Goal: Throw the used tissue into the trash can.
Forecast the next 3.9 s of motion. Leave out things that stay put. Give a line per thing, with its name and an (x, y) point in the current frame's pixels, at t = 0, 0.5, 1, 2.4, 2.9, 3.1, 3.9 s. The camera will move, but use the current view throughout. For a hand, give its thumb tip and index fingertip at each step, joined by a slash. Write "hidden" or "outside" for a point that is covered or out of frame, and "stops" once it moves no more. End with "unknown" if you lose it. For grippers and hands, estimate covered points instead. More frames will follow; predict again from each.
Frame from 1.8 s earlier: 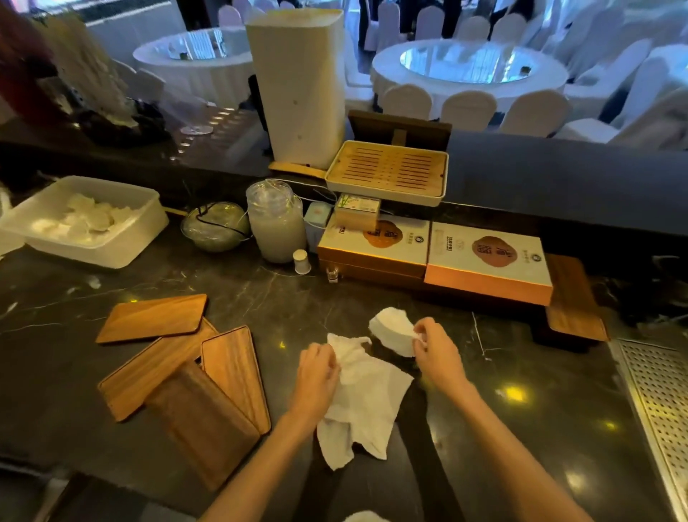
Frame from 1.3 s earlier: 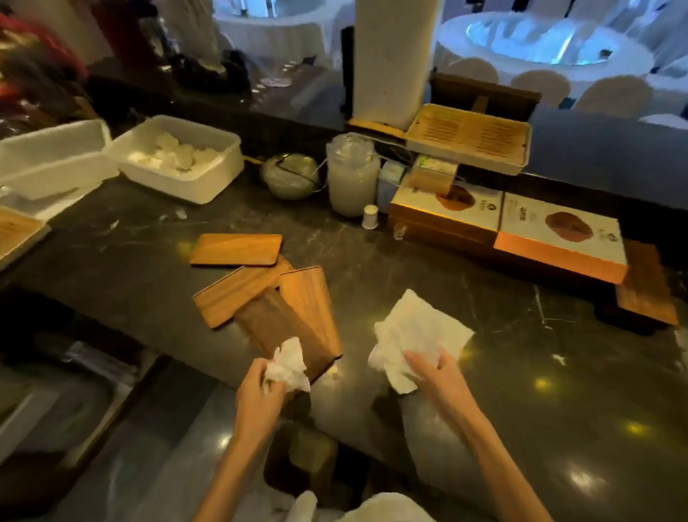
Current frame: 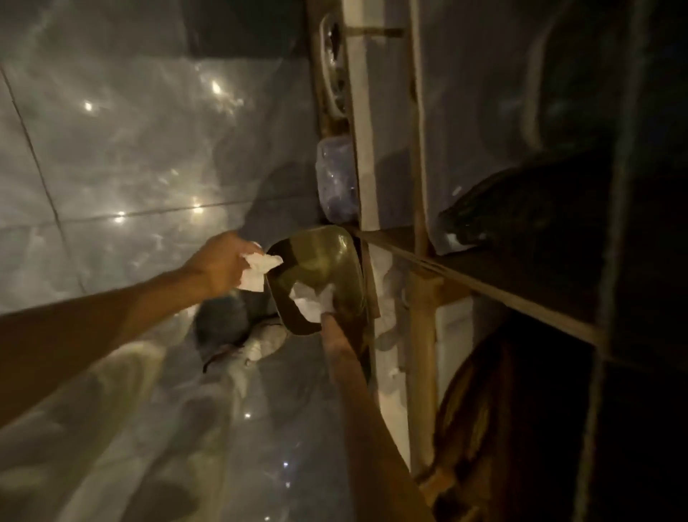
small crumpled white tissue: (257, 270) (276, 268) (292, 267) hidden hidden hidden hidden
white paper tissue: hidden hidden hidden outside (677, 465) (651, 441) (564, 461)

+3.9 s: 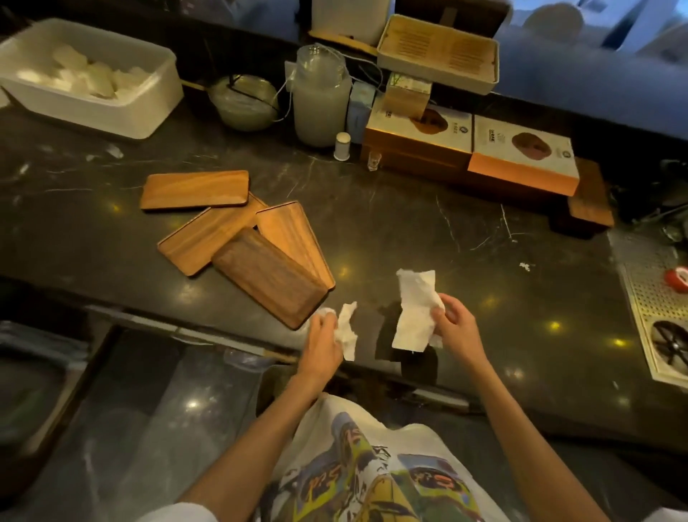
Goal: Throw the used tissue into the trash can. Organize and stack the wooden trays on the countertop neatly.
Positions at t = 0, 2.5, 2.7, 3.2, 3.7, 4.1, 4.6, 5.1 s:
white paper tissue: (344, 329) (285, 395) (285, 395) (285, 395) (285, 395) hidden hidden hidden
white paper tissue: (416, 310) (295, 398) (295, 398) (295, 398) (295, 398) hidden hidden hidden
left hand: (335, 338)/(338, 325) (272, 421)/(270, 422) (250, 428)/(246, 422) (193, 414)/(196, 408) (205, 308)/(211, 303) (227, 264)/(211, 265) (273, 254)/(229, 259) (295, 247)/(233, 254)
right hand: (433, 308)/(432, 297) (296, 408)/(294, 400) (277, 415)/(275, 398) (236, 424)/(242, 402) (311, 309)/(303, 307) (303, 255)/(311, 246) (309, 253)/(319, 246) (295, 270)/(298, 263)

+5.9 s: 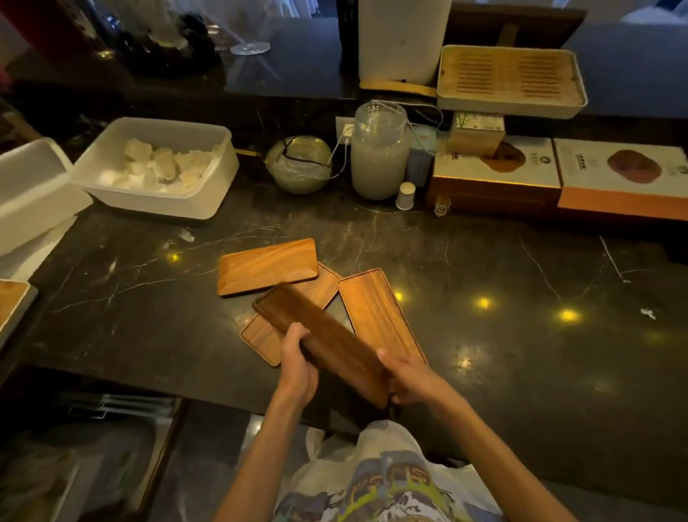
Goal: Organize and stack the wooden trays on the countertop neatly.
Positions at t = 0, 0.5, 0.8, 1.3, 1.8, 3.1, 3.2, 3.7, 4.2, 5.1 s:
dark brown wooden tray: (325, 344) (491, 360) (527, 377) (525, 384) (528, 381) (528, 381) hidden hidden hidden hidden
light wooden tray with straight grain: (382, 321) (382, 321) (382, 321) (382, 321) (383, 329) (487, 375) (505, 377) (514, 384) stops
left hand: (310, 323)/(308, 313) (431, 334)/(435, 341) (462, 361)/(458, 366) (465, 378)/(458, 369) (386, 302)/(384, 303) (426, 350)/(430, 333) (446, 357)/(447, 342) (465, 378)/(463, 362) (469, 376)/(465, 363) (469, 378)/(458, 363)
right hand: (377, 350)/(374, 357) (556, 385)/(558, 372) (598, 396)/(599, 380) (587, 399)/(598, 384) (457, 377)/(451, 366) (565, 404)/(567, 398) (586, 404)/(586, 398) (594, 403)/(593, 395) stops

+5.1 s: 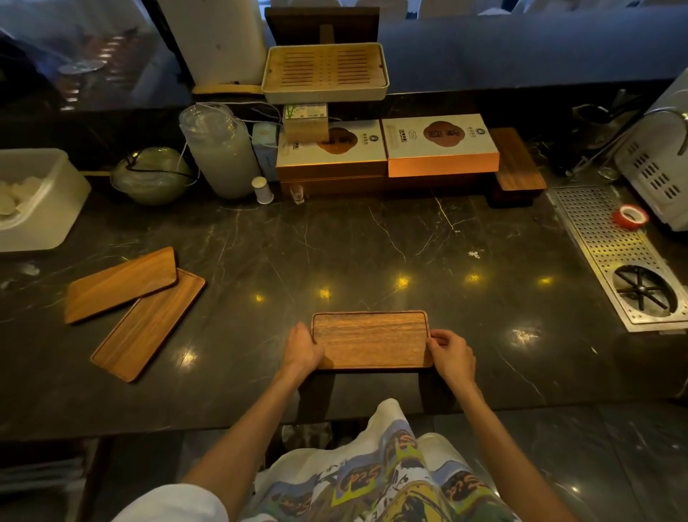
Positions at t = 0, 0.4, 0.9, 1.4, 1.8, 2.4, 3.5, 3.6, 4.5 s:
light wooden tray with diagonal grain: (120, 284) (120, 284) (120, 284) (125, 284) (117, 282) (180, 279) (369, 339) (370, 338) (363, 341)
left hand: (322, 344)/(312, 333) (319, 345)/(313, 338) (198, 331)/(208, 329) (49, 310)/(56, 307) (54, 307)/(52, 300) (115, 277)/(106, 268) (312, 332)/(316, 328) (313, 331)/(316, 327) (310, 339)/(311, 342)
right hand: (427, 338)/(430, 333) (430, 334)/(435, 328) (261, 324)/(259, 325) (171, 271)/(176, 273) (157, 269)/(168, 266) (231, 264)/(234, 252) (428, 332)/(432, 322) (429, 331)/(432, 322) (420, 347)/(426, 327)

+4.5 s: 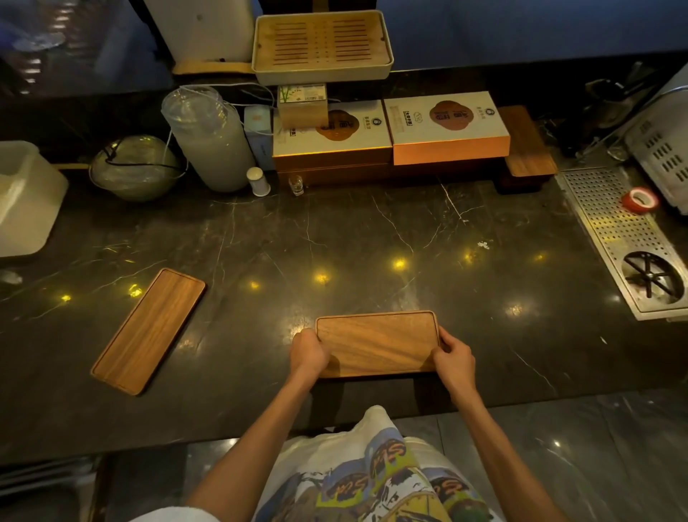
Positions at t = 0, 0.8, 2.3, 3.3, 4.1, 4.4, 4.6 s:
light wooden tray with diagonal grain: (377, 344) (362, 347) hidden hidden (379, 329) (382, 320) (373, 319)
medium brown wooden tray: (148, 332) (155, 330) (376, 344) (378, 341) (378, 316) (382, 309) (373, 309)
left hand: (321, 342)/(322, 345) (99, 368)/(99, 370) (306, 345)/(311, 336) (328, 341)/(319, 332) (322, 347)/(312, 322) (343, 345)/(340, 311) (335, 342)/(338, 312)
right hand: (434, 347)/(439, 325) (204, 297)/(209, 289) (439, 348)/(440, 342) (431, 336)/(440, 326) (427, 345)/(438, 318) (410, 340)/(421, 299) (374, 345)/(385, 309)

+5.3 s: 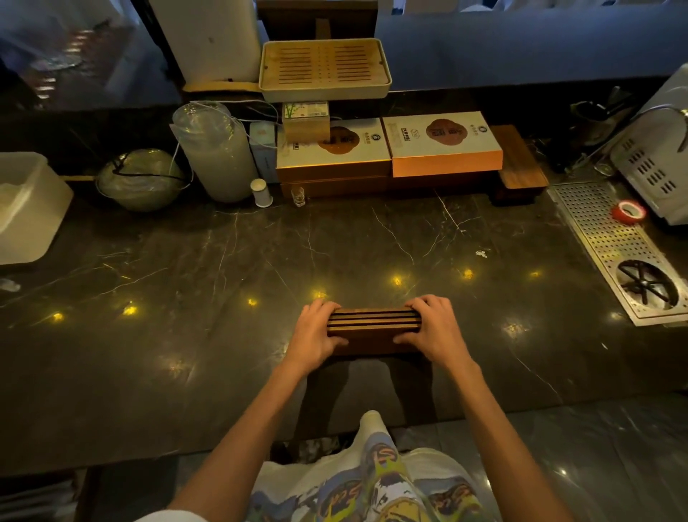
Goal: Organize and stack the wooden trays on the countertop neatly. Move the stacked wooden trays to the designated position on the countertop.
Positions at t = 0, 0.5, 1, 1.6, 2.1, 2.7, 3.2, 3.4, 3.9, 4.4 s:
light wooden tray with straight grain: (374, 323) (383, 328) (381, 330) (372, 328) (366, 335) hidden hidden hidden hidden hidden
light wooden tray with diagonal grain: (374, 316) (383, 322) (381, 325) (371, 322) (364, 328) hidden hidden hidden hidden hidden
medium brown wooden tray: (374, 310) (383, 316) (380, 319) (371, 317) (364, 322) (501, 350) outside outside outside (640, 157)
left hand: (347, 340)/(343, 311) (345, 344)/(340, 318) (342, 347)/(337, 320) (342, 345)/(335, 319) (346, 353)/(333, 324) (472, 313)/(401, 279) outside/(646, 341) outside outside/(653, 192) (655, 164)/(595, 170)
right hand: (395, 338)/(404, 307) (411, 344)/(426, 310) (473, 317)/(447, 308) (353, 346)/(359, 313) (366, 348)/(367, 321) (509, 353)/(499, 315) outside/(684, 304) outside outside (669, 175)/(636, 189)

